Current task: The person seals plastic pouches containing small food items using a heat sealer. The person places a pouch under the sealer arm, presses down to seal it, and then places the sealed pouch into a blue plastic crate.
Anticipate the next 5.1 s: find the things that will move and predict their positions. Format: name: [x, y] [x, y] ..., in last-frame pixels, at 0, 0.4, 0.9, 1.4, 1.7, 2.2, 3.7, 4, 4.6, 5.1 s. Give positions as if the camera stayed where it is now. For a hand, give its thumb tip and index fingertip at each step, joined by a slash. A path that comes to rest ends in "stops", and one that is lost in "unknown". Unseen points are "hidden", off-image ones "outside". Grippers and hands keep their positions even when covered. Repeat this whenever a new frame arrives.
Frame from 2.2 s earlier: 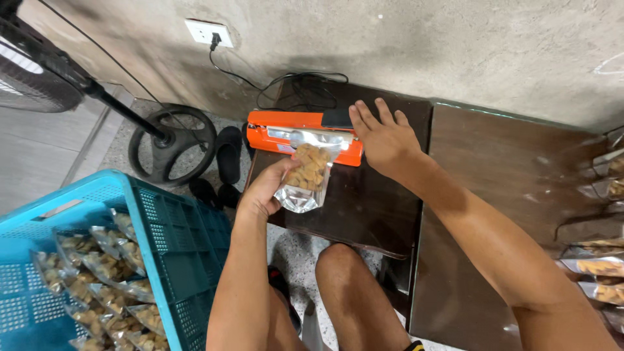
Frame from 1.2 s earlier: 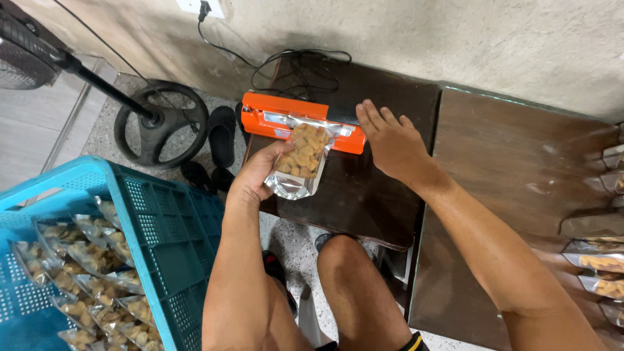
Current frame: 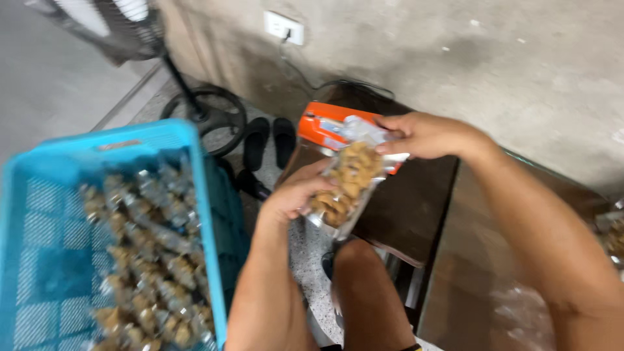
orange heat sealer with black-handled arm: [341, 125] [341, 125] [341, 125] [341, 125] [341, 125] [341, 125] [341, 125] [359, 139] [359, 144] [353, 142]
clear foil pouch of snacks: [349, 179] [251, 113] [50, 250] [93, 235] [90, 209] hidden hidden hidden hidden hidden
clear foil pouch of snacks: hidden hidden hidden hidden hidden hidden [414, 198] [371, 185] [354, 177] [349, 174]
left hand: [332, 182]/[344, 163] [283, 131]/[295, 132] [282, 120]/[300, 123] [266, 126]/[283, 127] [263, 133]/[270, 134] [337, 151]/[341, 144] [409, 198]/[405, 194] [365, 179]/[364, 184] [348, 165]/[350, 172] [343, 163]/[345, 171]
right hand: [384, 148]/[383, 128] [265, 69]/[251, 63] [51, 222]/[30, 241] [95, 238]/[96, 252] [117, 220]/[101, 231] [317, 166]/[314, 151] [466, 153]/[462, 119] [433, 156]/[418, 124] [429, 166]/[419, 140] [426, 166]/[411, 140]

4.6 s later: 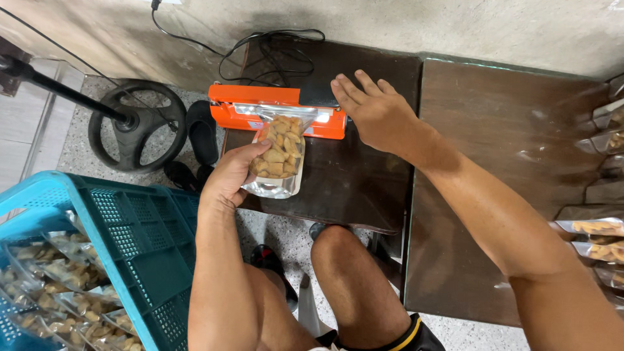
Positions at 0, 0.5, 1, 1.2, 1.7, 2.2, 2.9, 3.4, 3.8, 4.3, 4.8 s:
orange heat sealer with black-handled arm: [278, 106] [274, 103] [275, 103] [276, 104] [277, 102] [273, 94] stops
clear foil pouch of snacks: [280, 152] [274, 150] [274, 150] [275, 151] [279, 155] [311, 175] [118, 247] outside [55, 339] [18, 346] hidden
left hand: [265, 143]/[276, 146] [258, 142]/[269, 147] [258, 142]/[269, 146] [259, 142]/[270, 146] [265, 149]/[274, 155] [289, 191]/[295, 175] [137, 279]/[63, 248] outside [74, 344]/[53, 347] outside [262, 220]/[253, 191]
right hand: [360, 109]/[337, 83] [361, 107]/[332, 83] [359, 108]/[332, 83] [358, 110]/[332, 84] [362, 108]/[331, 78] [351, 123]/[342, 93] [136, 213]/[94, 204] outside [38, 334]/[48, 334] [33, 336]/[20, 341] [274, 242]/[256, 189]

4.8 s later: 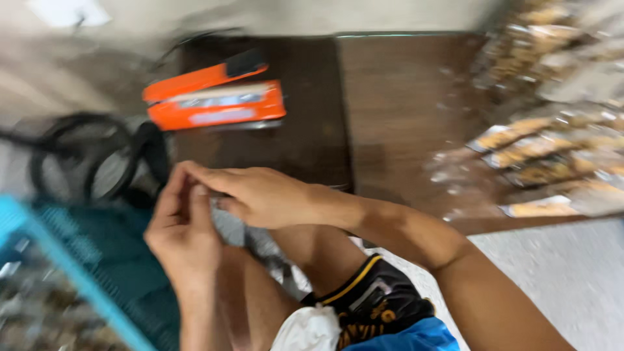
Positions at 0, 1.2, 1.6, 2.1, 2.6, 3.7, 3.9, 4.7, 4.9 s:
orange heat sealer with black-handled arm: [216, 98] [216, 98] [218, 109] [212, 117] [214, 115] [209, 116] [207, 109] stops
clear foil pouch of snacks: hidden [322, 146] [251, 149] [234, 151] [232, 148] [230, 156] [228, 167] [56, 283] outside
left hand: [201, 187]/[187, 166] [323, 155]/[311, 126] [238, 139]/[248, 138] [218, 136]/[233, 133] [215, 134]/[231, 134] [215, 143]/[230, 140] [214, 161]/[226, 155] [53, 332]/[2, 292] outside
right hand: [220, 209]/[188, 161] [336, 79]/[315, 57] [293, 88]/[259, 58] [285, 96]/[258, 72] [289, 98]/[264, 79] [294, 98]/[256, 76] [288, 92]/[251, 59] [32, 231]/[68, 212] outside

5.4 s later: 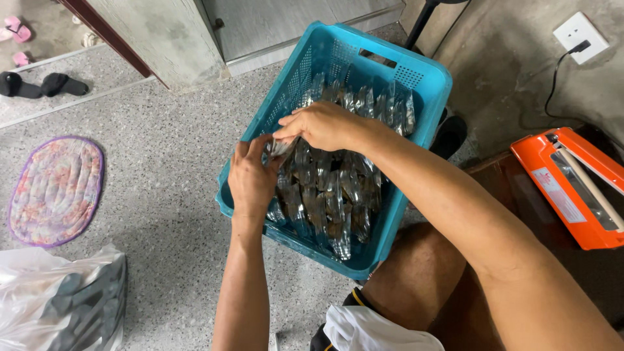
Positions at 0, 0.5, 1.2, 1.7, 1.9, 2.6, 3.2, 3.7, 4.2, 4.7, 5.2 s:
orange heat sealer with black-handled arm: [580, 185] [580, 185] [580, 185] [580, 185] [580, 185] [580, 185] [589, 208] [580, 204] [589, 204] [582, 202] [620, 207]
clear foil pouch of snacks: [280, 147] [274, 168] hidden hidden hidden hidden hidden hidden hidden hidden hidden
clear foil pouch of snacks: hidden hidden hidden outside outside outside [612, 258] [610, 246] [610, 244] [605, 243] [612, 262]
left hand: [274, 162]/[268, 136] [282, 176]/[260, 148] [394, 173]/[386, 144] outside outside outside [586, 234]/[580, 242] [590, 224]/[585, 227] [589, 222]/[581, 224] [587, 223]/[579, 225] [578, 242]/[571, 247]
right hand: [303, 128]/[276, 136] [275, 163]/[280, 162] [380, 191]/[376, 153] outside outside outside outside outside outside outside outside

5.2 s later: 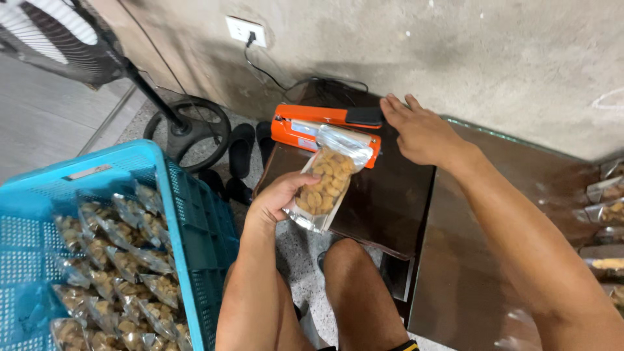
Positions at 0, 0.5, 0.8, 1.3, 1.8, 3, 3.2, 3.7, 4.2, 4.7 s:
orange heat sealer with black-handled arm: [326, 128] [325, 131] [328, 130] [329, 131] [329, 133] [338, 116] stops
clear foil pouch of snacks: [327, 179] [317, 186] [321, 172] [329, 160] [331, 160] [354, 179] [354, 179] [342, 157] [304, 166] [179, 211]
left hand: [315, 177]/[326, 177] [307, 183]/[319, 182] [317, 163]/[328, 164] [320, 151]/[332, 153] [321, 152]/[331, 149] [333, 203]/[349, 176] [335, 205]/[351, 170] [330, 189]/[334, 146] [288, 199]/[296, 154] [208, 235]/[188, 182]
right hand: [406, 138]/[386, 100] [384, 136]/[376, 110] [400, 141]/[383, 107] [401, 157]/[384, 125] [398, 164]/[384, 131] [382, 165]/[374, 163] [385, 166]/[390, 173] [391, 141]/[387, 145] [351, 135]/[347, 139] [225, 171]/[197, 166]

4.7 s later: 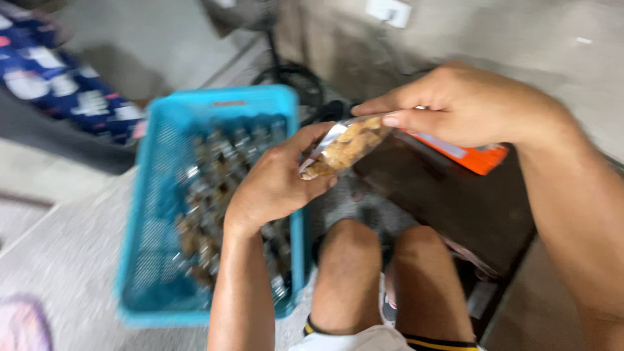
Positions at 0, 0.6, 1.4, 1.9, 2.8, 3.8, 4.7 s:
orange heat sealer with black-handled arm: [463, 148] [463, 148] [463, 148] [463, 148] [463, 148] [463, 148] [522, 102]
clear foil pouch of snacks: [346, 145] [157, 236] [124, 267] [189, 235] hidden hidden hidden
clear foil pouch of snacks: hidden hidden hidden hidden hidden [577, 219] [456, 147]
left hand: [334, 180]/[332, 122] [160, 247]/[135, 209] [112, 274]/[91, 269] [187, 235]/[178, 250] [583, 260]/[575, 255] [546, 249]/[547, 193] [442, 139]/[447, 148]
right hand: [381, 121]/[351, 108] [158, 201]/[135, 221] [197, 272]/[195, 266] [213, 244]/[201, 252] [623, 307]/[617, 270] outside [547, 152]/[541, 112]

